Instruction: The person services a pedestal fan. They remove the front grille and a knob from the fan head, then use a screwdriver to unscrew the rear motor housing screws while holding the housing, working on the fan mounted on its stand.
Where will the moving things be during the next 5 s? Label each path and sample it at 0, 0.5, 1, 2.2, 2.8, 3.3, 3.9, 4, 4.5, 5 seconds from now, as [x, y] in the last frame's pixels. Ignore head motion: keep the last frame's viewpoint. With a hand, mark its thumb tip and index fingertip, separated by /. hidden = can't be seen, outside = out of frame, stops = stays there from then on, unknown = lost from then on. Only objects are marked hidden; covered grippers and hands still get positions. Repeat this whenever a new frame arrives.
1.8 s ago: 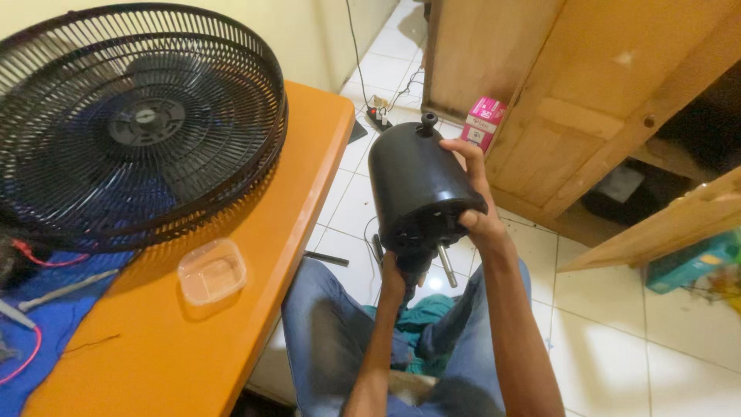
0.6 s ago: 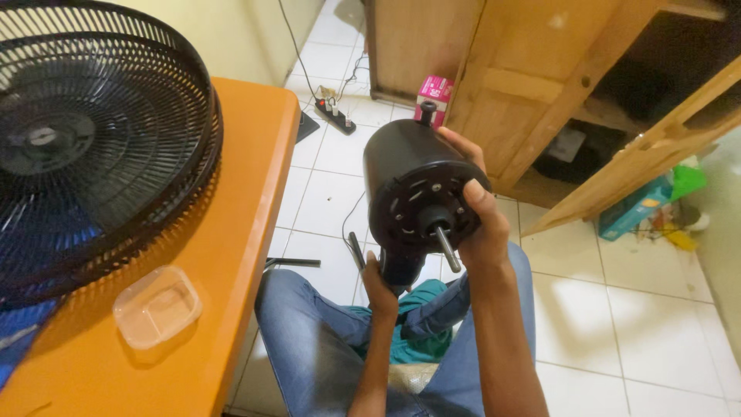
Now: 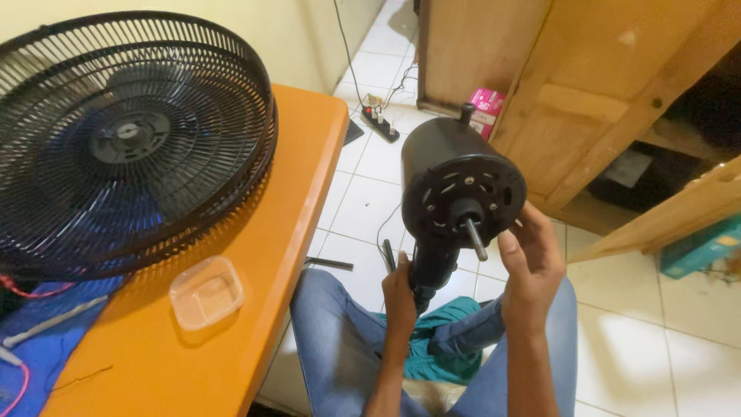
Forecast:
black fan motor head on stand: [460, 182] [464, 163] [463, 154] stops
left hand: [402, 244]/[421, 275] [407, 252]/[422, 272] [400, 247]/[411, 237] [264, 296]/[250, 270] [99, 400]/[76, 386] outside outside outside outside outside
right hand: [504, 236]/[518, 200] [497, 233]/[521, 196] [492, 237]/[497, 225] [330, 263]/[322, 249] [220, 329]/[202, 318] outside outside outside outside [130, 410]/[97, 390]

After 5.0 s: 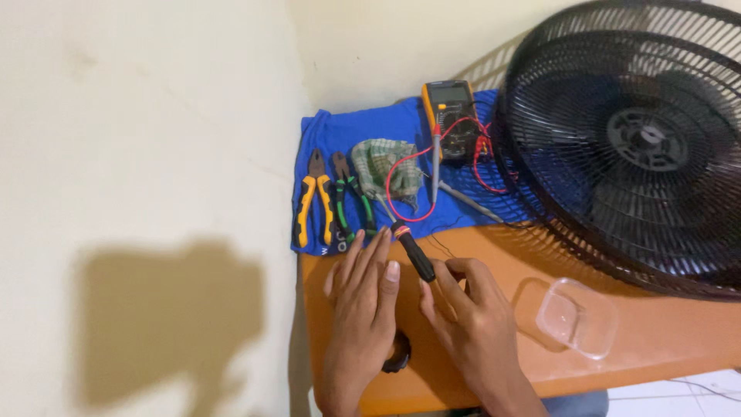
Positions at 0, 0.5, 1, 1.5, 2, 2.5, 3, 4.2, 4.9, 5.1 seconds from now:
black screwdriver with red and yellow band: [403, 234] [470, 287] [564, 368] outside outside outside outside outside outside outside
left hand: [389, 268]/[387, 233] [445, 283]/[448, 265] [544, 334]/[544, 344] outside outside outside outside outside outside outside
right hand: [425, 291]/[436, 263] [483, 360]/[504, 332] [541, 414]/[572, 398] outside outside outside outside outside outside outside

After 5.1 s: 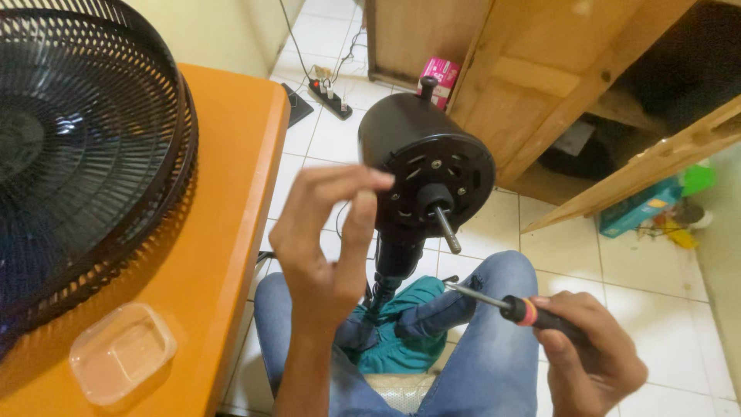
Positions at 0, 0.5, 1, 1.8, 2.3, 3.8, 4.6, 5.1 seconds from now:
black fan motor head on stand: [425, 164] [440, 174] [429, 181] [416, 169] [408, 181] [375, 194] [377, 212] [378, 214]
black screwdriver with red and yellow band: [521, 310] [575, 284] [539, 260] [515, 259] [516, 256] [495, 237] [523, 264] [528, 264]
left hand: [369, 192]/[379, 184] [439, 97]/[481, 142] [402, 129]/[458, 146] [423, 241]/[371, 186] [424, 244]/[370, 202] [400, 113]/[422, 149] [425, 141]/[439, 172] [425, 142]/[441, 170]
right hand: [542, 329]/[545, 300] [600, 327]/[600, 295] [556, 278]/[575, 264] [533, 276]/[550, 260] [530, 273]/[549, 262] [518, 252]/[542, 234] [551, 286]/[567, 269] [554, 289]/[573, 260]

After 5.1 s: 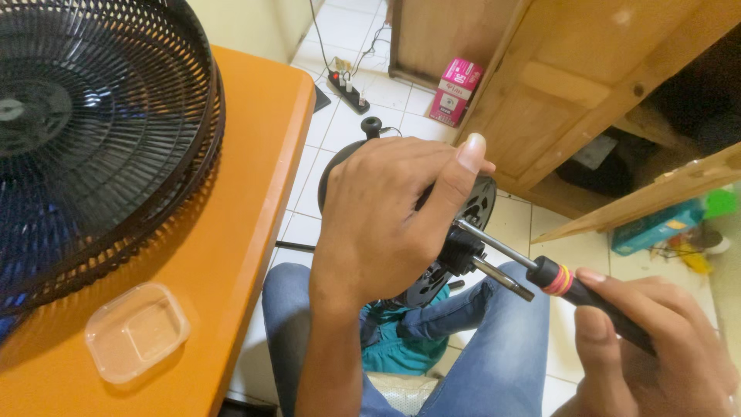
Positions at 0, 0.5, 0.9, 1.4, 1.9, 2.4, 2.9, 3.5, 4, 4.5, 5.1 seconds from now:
black screwdriver with red and yellow band: [553, 278] [556, 282] [555, 287] [558, 263] [538, 268] [544, 264] [547, 268] [545, 277] [549, 272] [549, 276] [543, 279]
right hand: [580, 306]/[603, 278] [583, 308]/[611, 291] [580, 318]/[604, 314] [621, 281]/[679, 240] [606, 298]/[640, 262] [614, 282]/[639, 259] [636, 296]/[680, 262] [625, 302]/[673, 274] [636, 302]/[680, 255] [588, 302]/[667, 280] [621, 332]/[687, 317]

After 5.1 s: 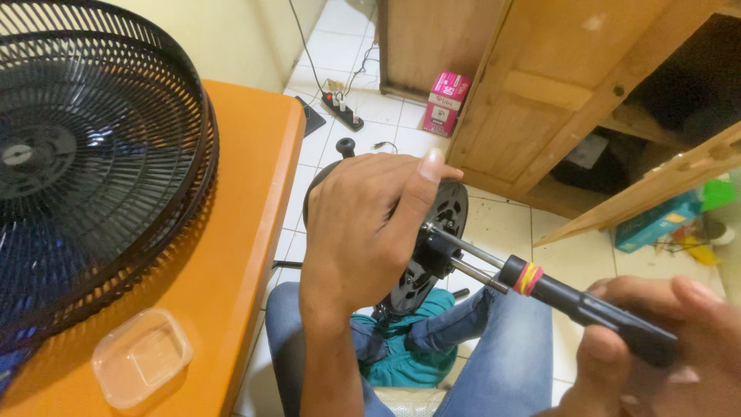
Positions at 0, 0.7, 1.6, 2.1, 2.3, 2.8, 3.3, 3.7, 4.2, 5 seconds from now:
black screwdriver with red and yellow band: [528, 278] [530, 265] [520, 267] [519, 271] [528, 277] [582, 282] [566, 231] [570, 234] [587, 233] [490, 241]
left hand: [431, 155]/[448, 184] [437, 161]/[444, 182] [443, 187]/[434, 212] [438, 185]/[430, 215] [433, 182]/[429, 211] [445, 187]/[435, 200] [436, 198]/[428, 202] [448, 216]/[427, 208] [447, 220]/[429, 205] [434, 212]/[430, 213]
right hand: [604, 324]/[666, 305] [603, 308]/[625, 296] [548, 287]/[596, 267] [555, 303]/[632, 275] [565, 315]/[639, 297] [627, 310]/[654, 282] [593, 258]/[554, 244] [601, 262]/[558, 251] [589, 267]/[562, 238] [424, 224]/[467, 193]

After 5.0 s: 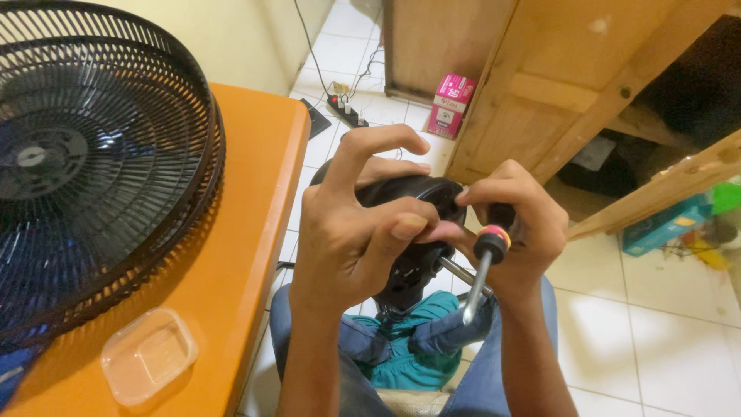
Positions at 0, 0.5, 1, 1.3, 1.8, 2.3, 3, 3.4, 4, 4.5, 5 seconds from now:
black fan motor head on stand: [391, 225] [390, 225] [394, 227] [395, 225] [395, 223] [394, 221] [396, 222] [394, 222] [399, 222] [379, 209] [379, 209]
black screwdriver with red and yellow band: [492, 243] [503, 254] [495, 253] [502, 265] [505, 246] [487, 260] [481, 273] [482, 267] [518, 277] [523, 358] [442, 397]
small silver screw: hidden [438, 217] [437, 217] [437, 217] [436, 218] [437, 216] [437, 220] [436, 218] [454, 215] [450, 272] [368, 304]
left hand: [435, 214]/[431, 215] [435, 220]/[423, 211] [443, 220]/[437, 214] [436, 203]/[428, 201] [431, 189]/[433, 190] [431, 191]/[432, 195] [434, 191]/[435, 196] [430, 187]/[432, 197] [428, 178]/[430, 194] [438, 227]/[445, 209] [325, 307]/[339, 288]
right hand: [426, 226]/[469, 196] [438, 211]/[486, 206] [434, 223]/[464, 203] [434, 224]/[455, 205] [446, 227]/[458, 210] [444, 230]/[459, 204] [446, 232]/[461, 207] [442, 228]/[458, 208] [463, 227]/[480, 202] [450, 281]/[479, 259] [367, 305]/[392, 283]

